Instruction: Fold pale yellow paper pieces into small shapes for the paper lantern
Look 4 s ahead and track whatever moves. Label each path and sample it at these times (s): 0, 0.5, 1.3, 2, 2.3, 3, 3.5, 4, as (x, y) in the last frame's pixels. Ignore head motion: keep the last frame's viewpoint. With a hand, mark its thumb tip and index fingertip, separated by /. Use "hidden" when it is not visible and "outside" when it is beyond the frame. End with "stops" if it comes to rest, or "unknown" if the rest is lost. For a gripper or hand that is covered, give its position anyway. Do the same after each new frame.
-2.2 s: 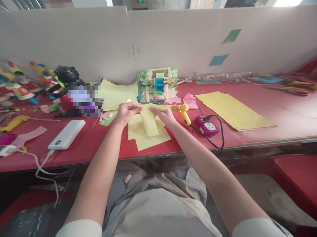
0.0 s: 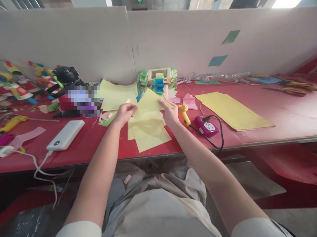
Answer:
folded pale yellow paper piece: (149, 105) (143, 115) (145, 123) (142, 123) (140, 120) (144, 123) (144, 119) (144, 120)
left hand: (140, 107)/(138, 108) (133, 111)/(131, 112) (143, 117)/(143, 118) (137, 114)/(138, 115) (131, 112)/(132, 113) (138, 115)/(139, 115) (128, 108)/(130, 107) (131, 113)/(131, 113)
right hand: (159, 100)/(157, 100) (151, 109)/(149, 108) (150, 116)/(148, 118) (150, 117)/(150, 119) (150, 114)/(149, 115) (149, 116)/(147, 118) (152, 112)/(151, 114) (151, 112)/(150, 115)

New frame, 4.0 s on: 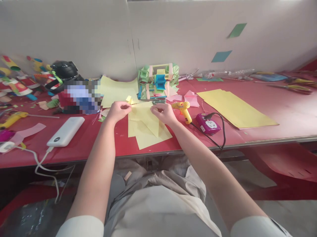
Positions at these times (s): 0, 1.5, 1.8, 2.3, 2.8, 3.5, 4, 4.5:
left hand: (131, 109)/(132, 110) (132, 105)/(131, 106) (132, 106)/(131, 107) (139, 111)/(140, 112) unknown

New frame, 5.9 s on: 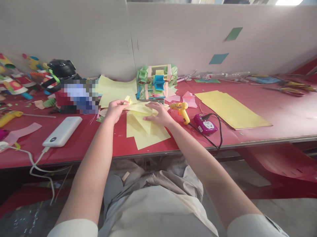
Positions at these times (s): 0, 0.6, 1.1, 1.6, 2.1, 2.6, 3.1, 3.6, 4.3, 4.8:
folded pale yellow paper piece: (141, 115) (142, 113) (137, 122) (141, 126) (142, 125) (141, 125) (141, 125) (143, 118) (145, 124) (145, 125)
left hand: (130, 105)/(129, 103) (129, 96)/(130, 100) (136, 107)/(134, 103) (143, 115)/(144, 113) (142, 116)/(144, 118) (143, 117)/(143, 119) (143, 114)/(144, 113) (140, 103)/(137, 103) (141, 100)/(141, 103) (144, 106)/(142, 103)
right hand: (143, 118)/(144, 106) (150, 107)/(152, 108) (146, 112)/(148, 110) (149, 111)/(148, 107) (151, 112)/(149, 111) (151, 114)/(150, 112) (150, 109)/(149, 107) (150, 102)/(146, 108) (144, 113)/(146, 112) (144, 109)/(146, 113)

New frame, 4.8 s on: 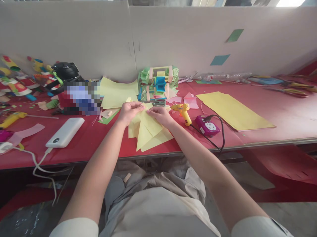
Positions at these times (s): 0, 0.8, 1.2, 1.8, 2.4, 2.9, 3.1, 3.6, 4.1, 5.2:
folded pale yellow paper piece: (147, 126) (148, 126) (147, 123) (145, 115) (144, 118) (150, 112) (150, 113) (150, 114) (152, 109) (156, 104)
left hand: (146, 107)/(144, 105) (147, 108)/(145, 107) (143, 103)/(141, 105) (135, 101)/(131, 101) (142, 112)/(140, 113) (147, 108)/(145, 107) (147, 108)/(146, 106) (147, 109)/(145, 107) (145, 103)/(146, 106) (152, 117)/(147, 115)
right hand: (146, 111)/(147, 115) (147, 109)/(149, 114) (146, 110)/(149, 115) (148, 108)/(150, 112) (149, 109)/(149, 111) (153, 105)/(153, 102) (153, 106)/(153, 102) (152, 107)/(152, 106) (157, 101)/(155, 101) (163, 97)/(161, 100)

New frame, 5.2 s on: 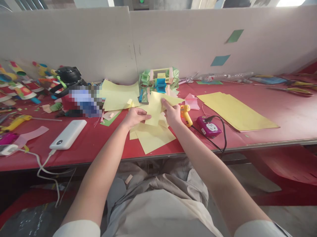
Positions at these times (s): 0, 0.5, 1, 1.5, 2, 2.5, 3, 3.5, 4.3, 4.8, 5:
folded pale yellow paper piece: (157, 106) (158, 105) (155, 105) (144, 109) (148, 119) (149, 121) (150, 124) (150, 122) (149, 119) (149, 121) (148, 122)
left hand: (153, 118)/(148, 117) (152, 119)/(147, 116) (145, 111)/(141, 109) (132, 107)/(128, 106) (139, 114)/(137, 113) (142, 114)/(139, 114) (146, 117)/(144, 116) (144, 114)/(143, 115) (139, 110)/(136, 111) (141, 108)/(139, 111) (143, 111)/(139, 112)
right hand: (163, 98)/(162, 102) (164, 97)/(163, 100) (163, 99)/(163, 99) (154, 107)/(154, 103) (151, 111)/(151, 112) (150, 111)/(150, 111) (148, 114)/(149, 114) (149, 112)/(150, 113) (151, 109)/(151, 110) (150, 112)/(150, 113) (149, 113)/(149, 115)

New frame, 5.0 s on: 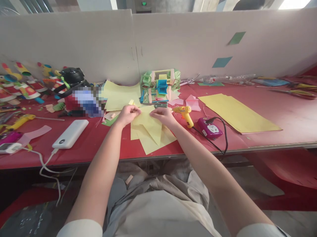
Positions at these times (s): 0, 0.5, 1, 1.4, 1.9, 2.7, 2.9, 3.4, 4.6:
folded pale yellow paper piece: (149, 122) (150, 123) (150, 121) (149, 119) (143, 124) (146, 128) stops
left hand: (145, 112)/(141, 113) (144, 111)/(141, 112) (137, 103)/(141, 105) (143, 111)/(144, 107) (151, 115)/(149, 111) (146, 121)/(148, 117) (146, 122)/(148, 118) (145, 121)/(150, 118) (144, 120)/(148, 116)
right hand: (150, 114)/(150, 115) (150, 114)/(150, 115) (154, 111)/(152, 110) (154, 111)/(152, 110) (147, 116)/(151, 117) (154, 114)/(153, 110) (155, 113)/(153, 112) (156, 117)/(154, 117) (155, 116)/(154, 114)

